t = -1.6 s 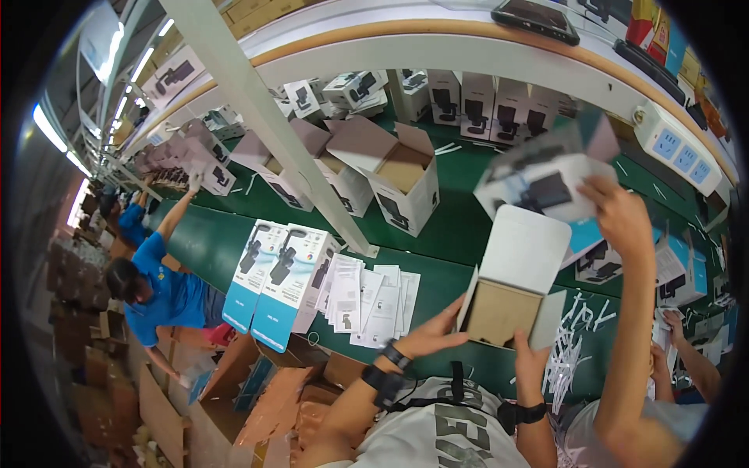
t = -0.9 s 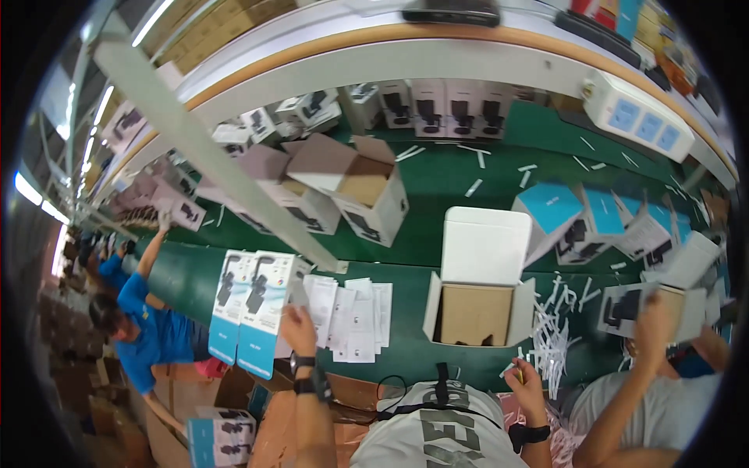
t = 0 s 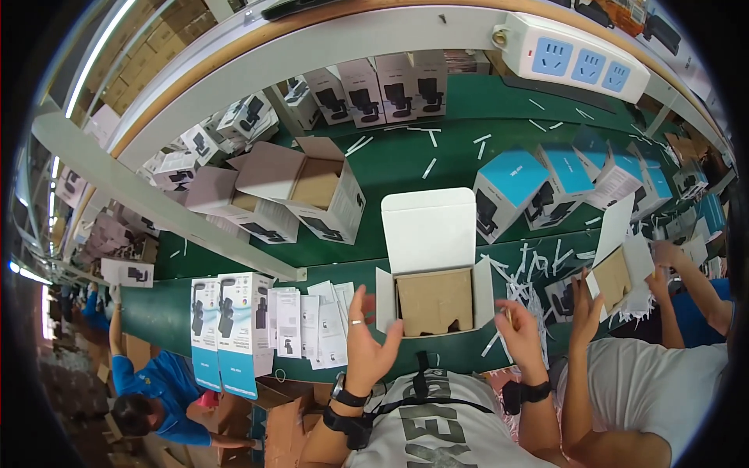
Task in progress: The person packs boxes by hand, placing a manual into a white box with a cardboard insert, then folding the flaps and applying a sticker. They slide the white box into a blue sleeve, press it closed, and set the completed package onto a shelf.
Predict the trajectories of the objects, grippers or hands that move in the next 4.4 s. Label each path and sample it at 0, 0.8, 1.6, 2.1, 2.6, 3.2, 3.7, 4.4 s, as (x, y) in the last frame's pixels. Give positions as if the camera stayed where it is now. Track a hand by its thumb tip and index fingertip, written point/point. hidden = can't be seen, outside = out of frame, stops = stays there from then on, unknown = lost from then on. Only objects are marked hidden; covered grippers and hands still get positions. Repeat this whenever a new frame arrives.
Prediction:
white product box with blue lid: (434, 297) (433, 292) (432, 289) (430, 286) (427, 292) (414, 310) (405, 309) (397, 310)
small yellow pick tool: (508, 316) (493, 289) (471, 300) (411, 280) (504, 296) (439, 304) (380, 308) (473, 342)
left hand: (398, 328)/(360, 288) (444, 338)/(455, 298) (441, 334)/(448, 305) (433, 339)/(441, 319) (424, 337)/(438, 312) (409, 345)/(415, 319) (397, 344)/(401, 327) (385, 342)/(376, 302)
right hand: (495, 320)/(497, 304) (482, 286)/(485, 278) (461, 300)/(464, 292) (402, 285)/(406, 278) (474, 296)/(481, 284) (459, 315)/(455, 303) (376, 317)/(373, 311) (457, 350)/(464, 318)

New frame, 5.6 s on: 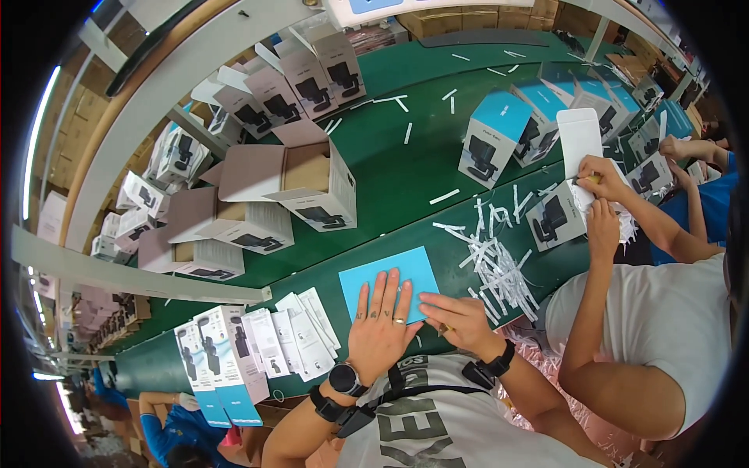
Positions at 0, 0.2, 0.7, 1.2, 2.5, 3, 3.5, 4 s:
white product box with blue lid: (389, 289) (388, 293) (371, 297) (387, 148) (392, 155) stops
white product box with blue lid: (316, 184) (316, 184) (316, 184) (316, 184) (389, 301) (373, 281) (359, 297) (359, 297)
small yellow pick tool: (450, 324) (443, 327) (430, 321) hidden hidden hidden (456, 320) (447, 330)
left hand: (420, 330)/(409, 283) (400, 328)/(377, 274) (376, 338)/(361, 282) (425, 181)/(403, 145) (385, 346)/(338, 295) (311, 322)/(300, 303) (253, 350)/(248, 353) (250, 365)/(230, 351)
right hand: (432, 322)/(425, 310) (425, 322)/(419, 312) (410, 320)/(409, 308) (476, 301)/(471, 299) (428, 297)/(434, 273) (418, 285)/(420, 268) (440, 328)/(438, 315) (431, 337)/(431, 330)

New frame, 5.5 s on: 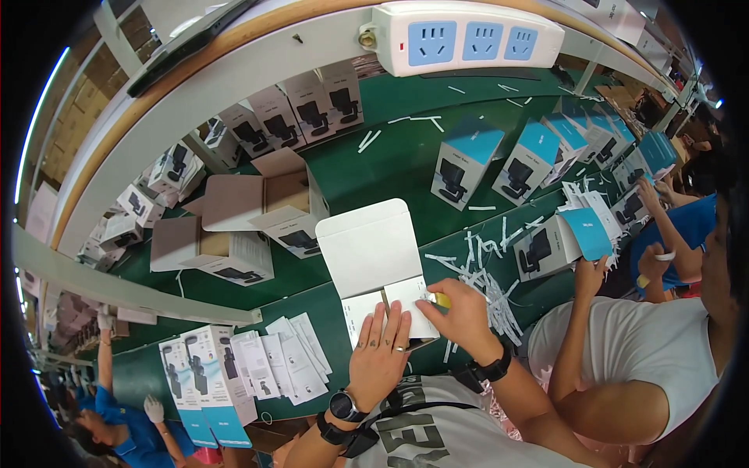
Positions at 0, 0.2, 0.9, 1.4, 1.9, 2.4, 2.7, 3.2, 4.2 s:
white product box with blue lid: (387, 308) (387, 308) (386, 307) (375, 309) (368, 318) (354, 342) (357, 353) (351, 348) (337, 339)
small yellow pick tool: (440, 300) (455, 332) (390, 323) (344, 313) (336, 323) (327, 333) (321, 340) (329, 353) (390, 380)
right hand: (427, 299)/(434, 292) (438, 332)/(444, 324) (356, 301)/(358, 296) (335, 322)/(337, 314) (453, 287)/(452, 273) (395, 346)/(390, 332) (315, 352)/(313, 342) (326, 374)/(322, 363) (378, 368)/(370, 358)

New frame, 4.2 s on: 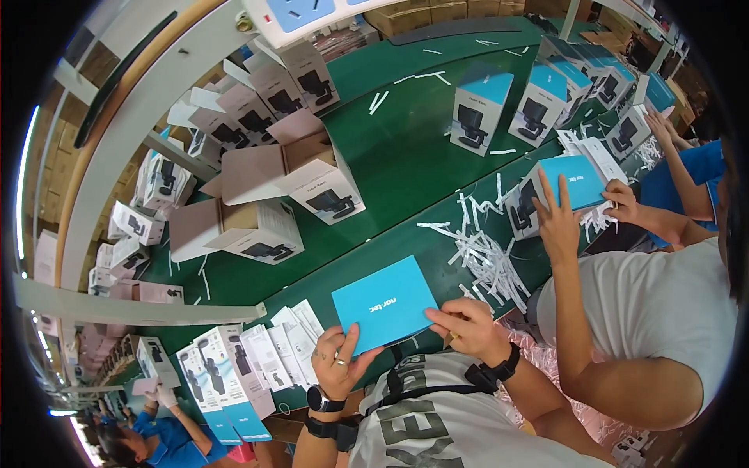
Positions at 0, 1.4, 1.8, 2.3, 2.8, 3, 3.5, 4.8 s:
white product box with blue lid: (385, 304) (362, 310) (357, 313) (355, 315) (354, 310) (358, 316) (342, 328) (337, 141)
small yellow pick tool: (451, 336) (430, 345) hidden hidden hidden hidden hidden hidden
left hand: (377, 349)/(359, 328) (374, 354)/(389, 312) (383, 362)/(387, 316) (381, 349)/(375, 309) (382, 347)/(375, 309) (376, 346)/(352, 294) (356, 372)/(337, 324) (354, 151)/(324, 127)
right hand: (434, 327)/(428, 315) (413, 342)/(399, 330) (406, 344)/(394, 333) (410, 330)/(398, 319) (409, 291)/(391, 269) (404, 313)/(387, 300) (382, 331)/(365, 323) (429, 349)/(426, 345)

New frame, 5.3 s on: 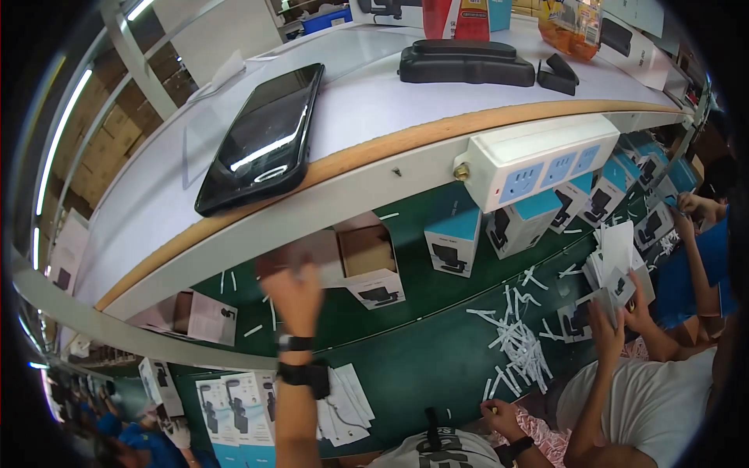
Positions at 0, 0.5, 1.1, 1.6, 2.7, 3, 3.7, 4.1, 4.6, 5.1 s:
white product box with blue lid: hidden hidden hidden (311, 306) (410, 374) (411, 372) (405, 372) (406, 371) (409, 378) (410, 379)
white paper manual: hidden hidden hidden hidden (301, 418) (289, 438) hidden hidden hidden hidden
small yellow pick tool: hidden hidden hidden hidden (462, 409) (472, 426) (460, 385) (460, 382) (460, 377) (460, 372)
left hand: (299, 265)/(284, 253) (274, 101)/(269, 87) (270, 171)/(267, 157) (291, 346)/(297, 334) (309, 414)/(304, 414) (283, 455)/(281, 454) (384, 416)/(364, 387) (425, 417)/(422, 387) (427, 422)/(425, 394) unknown
right hand: (478, 409)/(478, 407) (431, 372)/(431, 372) (430, 370)/(431, 371) (425, 371)/(424, 363) (445, 411)/(449, 393) (465, 425)/(459, 421) (440, 392)/(448, 370) (449, 380)/(455, 366) (456, 370)/(459, 364) (449, 373)/(455, 367)

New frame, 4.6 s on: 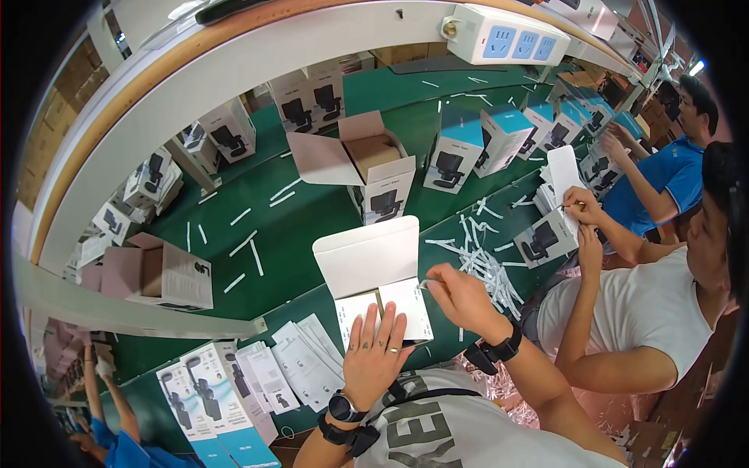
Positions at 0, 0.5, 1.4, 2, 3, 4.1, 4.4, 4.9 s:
white product box with blue lid: (382, 310) (382, 311) (384, 312) (391, 306) (382, 309) (374, 328) (326, 330) (336, 325)
small yellow pick tool: (436, 296) (436, 291) (502, 322) (375, 305) (477, 266) (364, 359) (397, 342) (423, 362)
right hand: (430, 287)/(433, 281) (424, 292)/(429, 285) (489, 335)/(489, 327) (368, 308)/(371, 304) (455, 273)/(450, 248) (352, 376)/(343, 366) (387, 355)/(386, 345) (405, 372)/(405, 348)

